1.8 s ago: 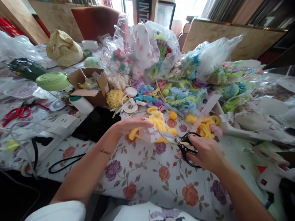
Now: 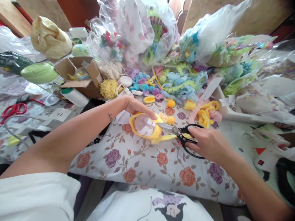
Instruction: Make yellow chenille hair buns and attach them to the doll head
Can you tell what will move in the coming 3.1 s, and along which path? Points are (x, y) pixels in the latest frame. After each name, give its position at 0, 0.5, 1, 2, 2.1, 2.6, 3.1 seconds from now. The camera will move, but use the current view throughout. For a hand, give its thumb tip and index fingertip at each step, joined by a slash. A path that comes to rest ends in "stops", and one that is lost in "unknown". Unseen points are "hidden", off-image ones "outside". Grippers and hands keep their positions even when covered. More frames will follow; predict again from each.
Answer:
right hand: (187, 140)/(193, 139) (185, 137)/(191, 138) (184, 136)/(189, 137) (184, 136)/(189, 135) (184, 136)/(189, 135) (184, 134)/(189, 134) (185, 137)/(189, 136)

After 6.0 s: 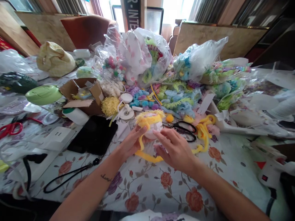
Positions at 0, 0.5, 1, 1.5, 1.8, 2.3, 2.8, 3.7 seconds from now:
doll head with yellow hair: (150, 123) (151, 125) (150, 126) (150, 126) (151, 126) (148, 126) (148, 125) (142, 123)
long yellow chenille strand: (153, 160) (153, 159) (153, 159) (150, 158) (151, 159) (143, 155) (147, 157) (156, 159)
left hand: (148, 126)/(151, 126) (148, 130)/(149, 137) (147, 133)/(145, 135) (146, 134)/(150, 128) (149, 132)/(153, 131) (147, 131)/(146, 133) (147, 130)/(149, 132) (142, 125)/(145, 125)
right hand: (159, 142)/(155, 132) (156, 144)/(149, 133) (156, 145)/(146, 137) (152, 147)/(149, 133) (153, 145)/(147, 136) (151, 150)/(144, 141) (150, 149)/(143, 142) (167, 130)/(167, 134)

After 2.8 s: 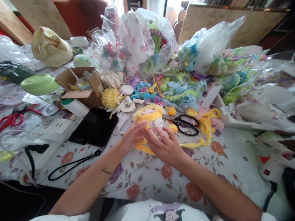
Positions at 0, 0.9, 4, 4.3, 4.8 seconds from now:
doll head with yellow hair: (149, 118) (143, 115) (151, 124) stops
small yellow chenille bun: (173, 128) hidden (163, 129) stops
long yellow chenille strand: (147, 150) (157, 152) stops
left hand: (149, 122)/(150, 125) (143, 118)/(146, 117) (159, 132)/(156, 122) (158, 131)/(156, 122) (156, 132)/(154, 122)
right hand: (151, 141)/(144, 135) (169, 124)/(169, 127) (160, 132)/(158, 134) stops

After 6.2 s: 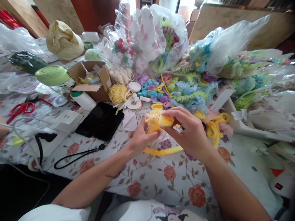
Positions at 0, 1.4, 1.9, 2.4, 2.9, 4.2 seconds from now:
doll head with yellow hair: (156, 121) hidden (167, 112) (165, 114) (168, 108) (144, 107)
small yellow chenille bun: (167, 121) (167, 136) (169, 140) (169, 142) (168, 133) (173, 123)
right hand: (166, 124)/(162, 118) (181, 128)/(174, 125) (179, 124)/(176, 130) (178, 124)/(172, 128) (170, 129)/(164, 127) (169, 121)/(167, 123)

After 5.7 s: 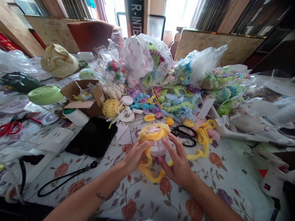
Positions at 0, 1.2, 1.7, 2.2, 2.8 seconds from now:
doll head with yellow hair: (155, 138) (149, 135) (132, 122) (141, 128) (154, 118)
long yellow chenille strand: (156, 180) (155, 180) (156, 179) (156, 179) (160, 174)
left hand: (154, 141)/(158, 143) (149, 136)/(152, 134) (127, 121)/(133, 117) (137, 129)/(142, 125) (153, 115)/(156, 114)
right hand: (162, 157)/(163, 140) (175, 178)/(162, 154) unknown

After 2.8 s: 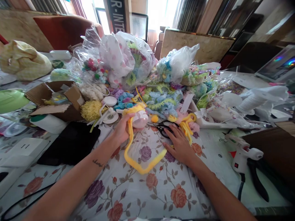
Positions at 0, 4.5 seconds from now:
doll head with yellow hair: (136, 117) (128, 123)
left hand: (135, 114)/(139, 113) (127, 127)/(129, 128)

